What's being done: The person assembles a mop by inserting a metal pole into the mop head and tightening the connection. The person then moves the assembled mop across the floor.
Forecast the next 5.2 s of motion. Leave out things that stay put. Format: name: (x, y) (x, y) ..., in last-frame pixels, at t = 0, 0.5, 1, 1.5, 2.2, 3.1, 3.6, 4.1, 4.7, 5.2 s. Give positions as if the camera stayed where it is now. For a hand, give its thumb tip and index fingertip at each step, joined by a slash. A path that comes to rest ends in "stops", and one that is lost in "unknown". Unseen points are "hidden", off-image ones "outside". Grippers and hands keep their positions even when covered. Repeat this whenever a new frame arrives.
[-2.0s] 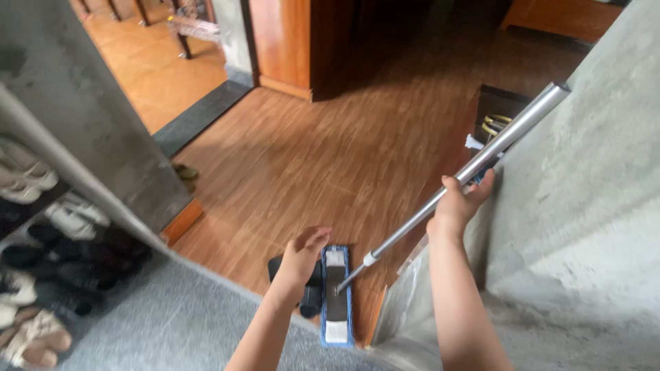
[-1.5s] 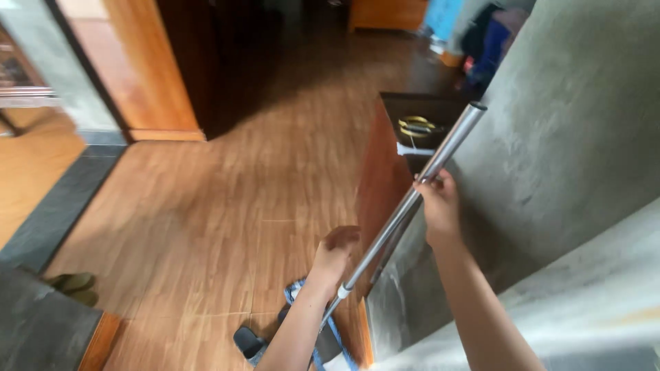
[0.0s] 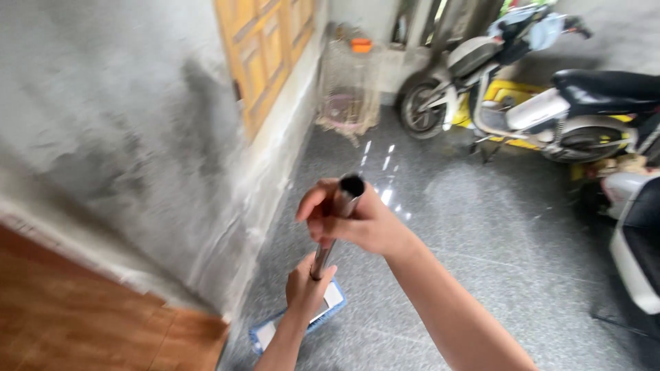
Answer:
blue flat mop with metal pole: (317, 274) (377, 188) (358, 133) (350, 117) (360, 105) (344, 70) (329, 70) (323, 71) (353, 50) (347, 47)
left hand: (333, 270)/(331, 262) (385, 199)/(376, 191) (370, 150)/(365, 150) (355, 140)/(350, 140) (355, 130)/(351, 132) (348, 93)/(343, 98) (331, 96)/(329, 99) (331, 84)/(317, 91) (357, 67)/(355, 71) (353, 59)/(351, 62)
right hand: (315, 227)/(305, 221) (382, 122)/(379, 108) (362, 77)/(364, 83) (358, 58)/(364, 70) (368, 50)/(375, 57) (352, 20)/(349, 18) (330, 22)/(325, 19) (319, 23)/(313, 21) (357, 16)/(353, 16) (351, 20)/(345, 22)

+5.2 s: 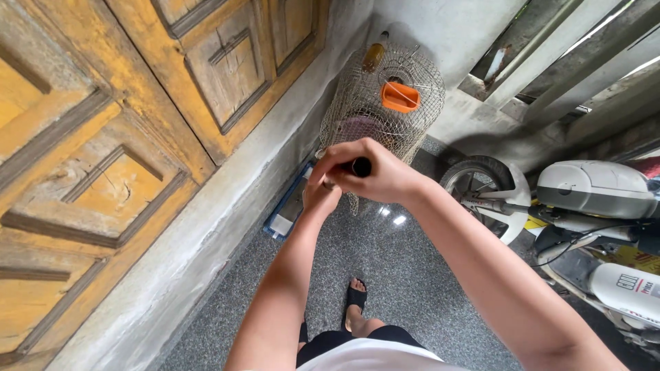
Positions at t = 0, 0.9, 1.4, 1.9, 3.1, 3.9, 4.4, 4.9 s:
blue flat mop with metal pole: (326, 185) (158, 267) (141, 293) (274, 216) (288, 221) (158, 297) (300, 259) (468, 304)
left hand: (348, 184)/(350, 178) (204, 256)/(213, 250) (190, 277)/(199, 270) (293, 215)/(302, 215) (305, 214)/(310, 210) (202, 277)/(208, 277) (319, 256)/(318, 260) (460, 303)/(469, 298)
right hand: (329, 173)/(308, 176) (82, 268)/(53, 253) (65, 276)/(44, 277) (292, 172)/(284, 172) (281, 232)/(272, 231) (90, 303)/(81, 289) (331, 222)/(324, 218) (561, 324)/(548, 313)

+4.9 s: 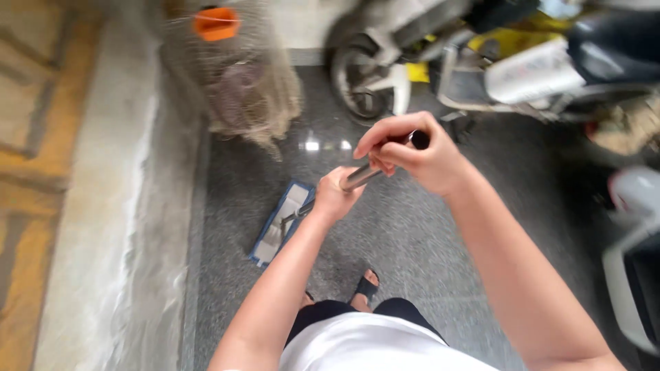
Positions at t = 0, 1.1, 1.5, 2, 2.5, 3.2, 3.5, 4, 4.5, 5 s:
blue flat mop with metal pole: (344, 184) (392, 170) (283, 150) (294, 173) (455, 211) (501, 217) (426, 174) (295, 156) (284, 165) (349, 135)
left hand: (361, 184)/(365, 175) (394, 185)/(401, 180) (293, 167)/(302, 158) (299, 185)/(309, 164) (440, 220)/(458, 209) (500, 229)/(500, 232) (428, 188)/(431, 190) (306, 166)/(309, 163) (300, 172)/(303, 168) (365, 145)/(370, 140)
right hand: (379, 156)/(363, 155) (457, 169)/(442, 143) (291, 136)/(294, 130) (321, 149)/(313, 143) (547, 216)/(535, 207) (628, 259)/(628, 243) (517, 179)/(514, 165) (325, 137)/(326, 130) (317, 151)/(311, 151) (381, 116)/(370, 113)

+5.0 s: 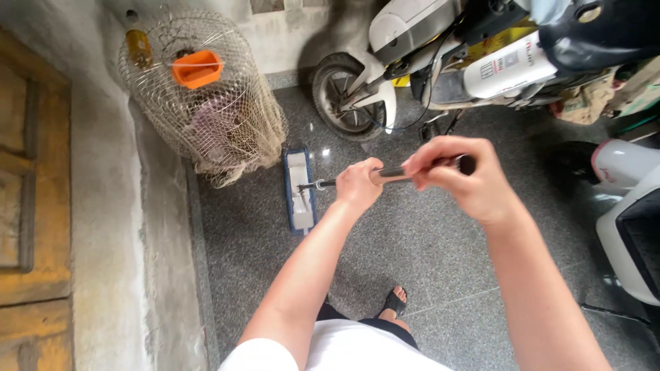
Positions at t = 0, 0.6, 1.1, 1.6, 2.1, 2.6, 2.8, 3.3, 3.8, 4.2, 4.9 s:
blue flat mop with metal pole: (369, 178) (332, 129) (325, 119) (363, 142) (410, 174) (399, 182) (359, 193) (300, 210) (405, 218) (500, 235) (390, 215)
left hand: (377, 177)/(380, 170) (341, 133)/(347, 129) (332, 126)/(336, 125) (381, 156)/(375, 147) (422, 181)/(423, 177) (413, 192)/(414, 187) (372, 197)/(373, 196) (313, 218)/(307, 208) (402, 225)/(408, 216) (501, 250)/(500, 236) (392, 223)/(387, 222)
right hand: (422, 173)/(410, 171) (353, 143)/(338, 140) (336, 131)/(326, 128) (390, 137)/(377, 135) (490, 154)/(502, 134) (522, 164)/(515, 159) (461, 166)/(454, 161) (359, 180)/(351, 167) (502, 211)/(489, 200) (659, 270)/(646, 248) (504, 207)/(491, 187)

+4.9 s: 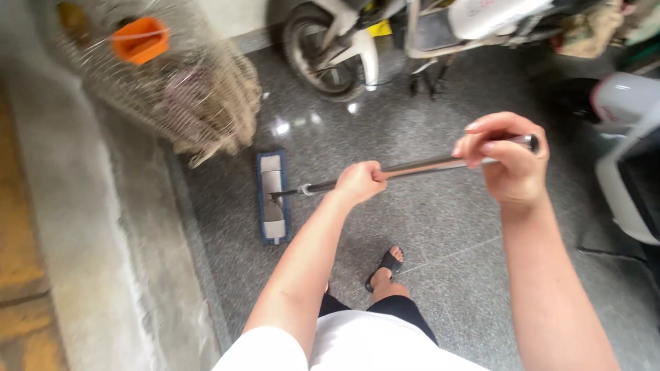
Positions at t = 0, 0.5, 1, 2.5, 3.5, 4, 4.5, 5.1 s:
blue flat mop with metal pole: (371, 176) (279, 209) (398, 197) (305, 185) (511, 198) (642, 222) (515, 171) (463, 119)
left hand: (378, 184)/(372, 184) (297, 214)/(289, 214) (390, 197)/(389, 194) (313, 184)/(315, 187) (483, 199)/(485, 198) (594, 220)/(593, 229) (487, 174)/(481, 176) (441, 133)/(438, 132)
right hand: (488, 151)/(473, 131) (335, 183)/(325, 176) (504, 185)/(489, 177) (366, 168)/(356, 152) outside outside outside (584, 79)/(573, 69)

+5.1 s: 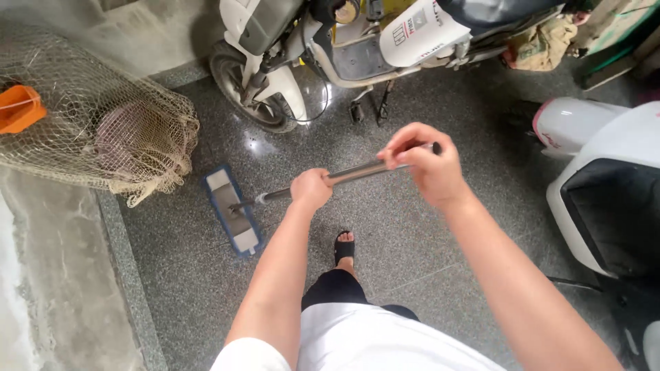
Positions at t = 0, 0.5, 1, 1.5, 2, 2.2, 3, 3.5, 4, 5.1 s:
blue flat mop with metal pole: (322, 181) (427, 142) (424, 135) (293, 179) (300, 157) (328, 141) (462, 133) (403, 119) (462, 121) (406, 150)
left hand: (328, 183)/(328, 180) (426, 148)/(434, 146) (421, 140)/(426, 143) (307, 183)/(303, 177) (312, 160)/(313, 157) (335, 143)/(339, 145) (454, 143)/(457, 149) (390, 132)/(387, 125) (442, 143)/(440, 130) (403, 157)/(399, 162)
right hand: (397, 159)/(388, 147) (574, 117)/(562, 102) (555, 93)/(539, 68) (349, 141)/(337, 131) (363, 122)/(351, 108) (403, 124)/(393, 112) (604, 133)/(616, 114) (481, 134)/(478, 133) (564, 140)/(570, 141) (512, 153)/(513, 155)

